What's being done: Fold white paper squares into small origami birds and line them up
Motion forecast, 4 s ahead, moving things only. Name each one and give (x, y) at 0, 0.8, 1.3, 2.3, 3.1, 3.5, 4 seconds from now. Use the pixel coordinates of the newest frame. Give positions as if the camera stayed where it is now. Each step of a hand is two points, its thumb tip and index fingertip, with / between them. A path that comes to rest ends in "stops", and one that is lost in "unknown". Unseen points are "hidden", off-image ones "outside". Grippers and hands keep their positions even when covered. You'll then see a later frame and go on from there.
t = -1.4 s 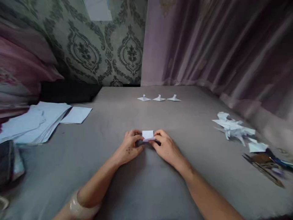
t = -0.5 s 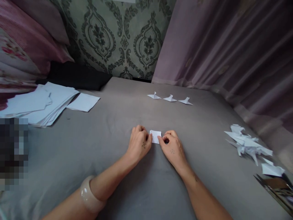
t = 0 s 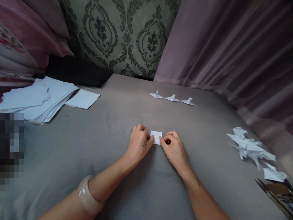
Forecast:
small white origami paper square: (157, 137) (157, 138) (156, 138) (159, 133) (165, 133) stops
left hand: (152, 136)/(149, 141) (145, 145)/(152, 135) (150, 142)/(151, 134) (153, 140)/(156, 140) (164, 147)/(159, 136) (165, 149)/(162, 142) (162, 142)/(156, 132)
right hand: (161, 137)/(163, 144) (160, 140)/(153, 134) (163, 140)/(157, 132) (169, 145)/(166, 129) (169, 143)/(167, 136) (169, 143)/(169, 130) (168, 142)/(170, 128)

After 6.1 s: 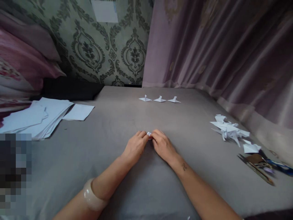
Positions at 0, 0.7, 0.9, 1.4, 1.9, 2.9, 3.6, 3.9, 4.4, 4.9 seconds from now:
left hand: (146, 141)/(151, 141) (140, 149)/(144, 150) (141, 148)/(143, 150) (140, 147)/(142, 150) (144, 141)/(147, 139) (150, 141)/(150, 141) (150, 140)/(148, 134) (152, 142)/(151, 136) stops
right hand: (155, 138)/(149, 140) (149, 139)/(149, 139) (152, 139)/(152, 138) (157, 140)/(154, 138) (160, 135)/(157, 133) (155, 135)/(155, 137) (155, 132)/(153, 132) (151, 136)/(147, 132) (153, 133)/(149, 135) (154, 133)/(149, 133)

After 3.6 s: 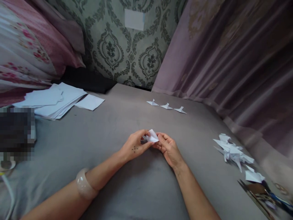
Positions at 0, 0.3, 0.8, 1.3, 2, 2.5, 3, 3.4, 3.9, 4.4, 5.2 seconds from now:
small white origami paper square: (152, 136) (154, 134) (155, 133) (155, 134) (154, 135) (149, 133) (149, 143) (152, 143) (148, 139) (148, 135) (150, 135)
left hand: (152, 143)/(150, 137) (154, 145)/(153, 139) (155, 145)/(154, 139) (155, 144)/(154, 140) (150, 135)/(150, 136) (148, 131)/(145, 132) (152, 135)/(152, 139) (153, 136)/(152, 134) (148, 134)/(148, 131) (140, 132)/(139, 125) (143, 144)/(149, 141)
right hand: (159, 136)/(156, 135) (154, 139)/(151, 134) (157, 137)/(152, 137) (157, 137)/(152, 136) (154, 138)/(150, 138) (150, 142)/(148, 147) (157, 137)/(153, 138) (152, 143)/(150, 138) (153, 138)/(155, 137) (156, 137)/(153, 133) (155, 148)/(156, 137)

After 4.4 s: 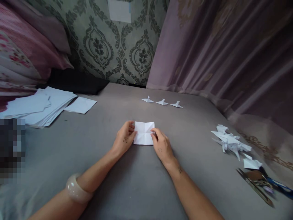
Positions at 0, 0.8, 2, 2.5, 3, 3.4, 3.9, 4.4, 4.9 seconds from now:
left hand: (136, 131)/(135, 124) (140, 143)/(146, 139) (144, 137)/(143, 138) (145, 137)/(144, 132) (145, 136)/(144, 132) (144, 138)/(143, 132) (137, 134)/(140, 136) (143, 135)/(146, 125) (146, 139)/(148, 138)
right hand: (153, 135)/(149, 131) (153, 146)/(152, 135) (154, 140)/(153, 141) (154, 139)/(154, 141) (159, 140)/(154, 140) (155, 147)/(147, 145) (156, 147)/(147, 144) (155, 147)/(146, 143) (156, 148)/(147, 145)

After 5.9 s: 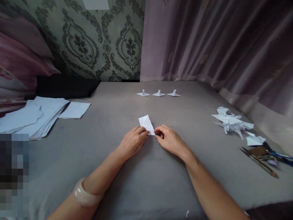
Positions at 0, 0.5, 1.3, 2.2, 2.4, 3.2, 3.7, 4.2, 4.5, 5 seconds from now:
left hand: (147, 136)/(150, 134) (147, 134)/(147, 134) (145, 135)/(149, 136) (146, 136)/(149, 137) (146, 136)/(149, 136) (143, 136)/(148, 134) (138, 137)/(145, 135) (139, 134)/(144, 133) (142, 134)/(144, 134) (140, 132)/(146, 124)
right hand: (157, 136)/(154, 134) (160, 131)/(155, 131) (156, 131)/(152, 132) (156, 131)/(153, 131) (156, 131)/(152, 130) (152, 131)/(151, 131) (158, 131)/(154, 130) (151, 131)/(152, 130) (150, 132)/(150, 131) (153, 129)/(148, 129)

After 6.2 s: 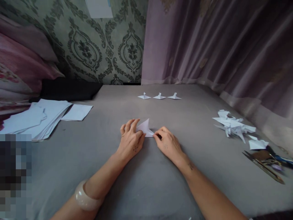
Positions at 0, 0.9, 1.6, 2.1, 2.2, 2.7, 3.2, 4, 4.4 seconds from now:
left hand: (144, 134)/(141, 138) (134, 132)/(137, 134) (135, 134)/(138, 133) (142, 134)/(136, 115) (142, 134)/(132, 117) (143, 135)/(144, 135) (144, 140)/(150, 139) stops
right hand: (155, 135)/(154, 137) (156, 139)/(148, 137) (156, 139)/(147, 138) (156, 141)/(145, 136) (156, 141)/(145, 137) (157, 141)/(147, 140) (162, 139)/(153, 142) (154, 136)/(157, 135) (154, 136)/(157, 134)

